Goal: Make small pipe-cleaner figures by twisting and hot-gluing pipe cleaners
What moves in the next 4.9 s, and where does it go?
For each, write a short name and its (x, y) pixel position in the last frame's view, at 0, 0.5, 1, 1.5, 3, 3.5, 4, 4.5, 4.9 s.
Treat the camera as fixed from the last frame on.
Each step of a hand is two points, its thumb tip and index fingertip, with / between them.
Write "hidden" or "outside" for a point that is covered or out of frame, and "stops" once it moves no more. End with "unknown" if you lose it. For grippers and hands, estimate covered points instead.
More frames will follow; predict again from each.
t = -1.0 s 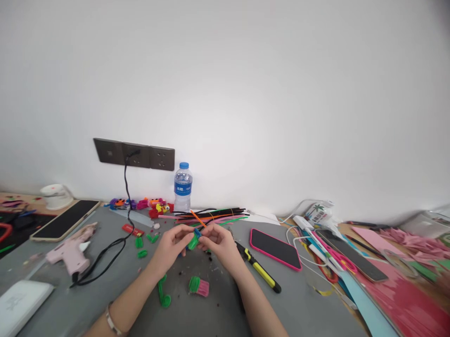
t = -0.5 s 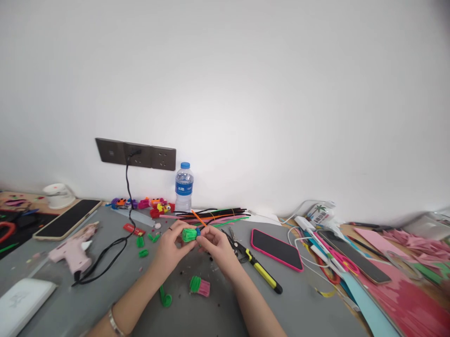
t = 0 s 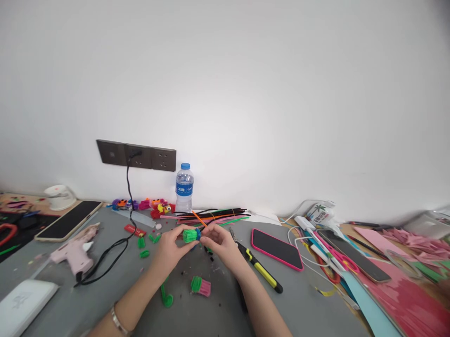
green and blue pipe-cleaner figure: (191, 236) (192, 239) (193, 239) (191, 238) hidden (180, 223) stops
pink hot glue gun: (75, 251) (75, 251) (75, 251) (75, 251) (181, 204) (222, 227) (214, 231) stops
right hand: (201, 239)/(204, 236) (202, 239)/(200, 240) (203, 241)/(202, 238) (121, 277)/(111, 270) (177, 225)/(173, 223) (219, 229)/(206, 229) (212, 235)/(204, 246) stops

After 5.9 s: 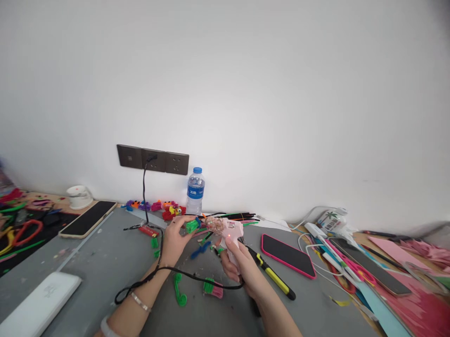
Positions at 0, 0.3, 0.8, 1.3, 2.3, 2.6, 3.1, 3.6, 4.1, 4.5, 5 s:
pink hot glue gun: (230, 231) (228, 232) (236, 232) (102, 249) (93, 254) stops
yellow and black cutting pliers: (260, 263) (260, 263) (260, 263) (260, 263) (260, 263) (252, 260) (251, 262) (274, 257) (234, 235) (235, 237) (233, 239)
right hand: (227, 236)/(217, 245) (225, 237)/(217, 247) (231, 238)/(219, 240) (108, 276)/(124, 239) (207, 250)/(203, 251) (251, 263)/(255, 250) (255, 277)/(255, 249) (267, 259)/(257, 246) (236, 242)/(229, 222) (240, 246)/(229, 224) (238, 247)/(227, 225)

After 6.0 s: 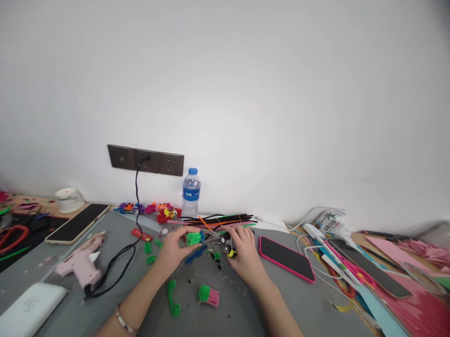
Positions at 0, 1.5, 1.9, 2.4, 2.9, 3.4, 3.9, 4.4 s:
left hand: (199, 243)/(200, 233) (199, 238)/(195, 233) (197, 238)/(194, 234) (196, 234)/(192, 235) (196, 236)/(193, 234) (194, 236)/(193, 230) (194, 235)/(195, 225) (193, 236)/(196, 226)
right hand: (234, 251)/(221, 231) (230, 254)/(221, 238) (231, 253)/(222, 237) (231, 251)/(222, 233) (228, 253)/(219, 237) (228, 255)/(219, 238) (227, 256)/(219, 239) (227, 259)/(219, 242)

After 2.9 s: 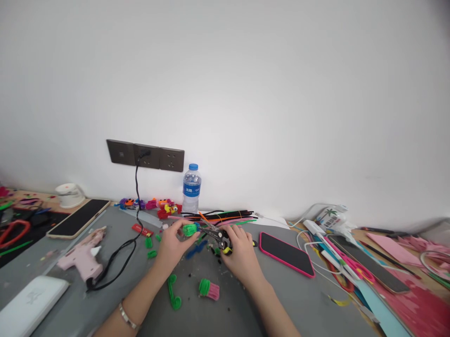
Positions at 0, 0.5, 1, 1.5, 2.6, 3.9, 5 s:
right hand: (228, 249)/(219, 233) (228, 250)/(220, 233) (227, 251)/(219, 235) (227, 254)/(219, 237) (228, 256)/(218, 237) (228, 259)/(219, 240) (220, 256)/(219, 241)

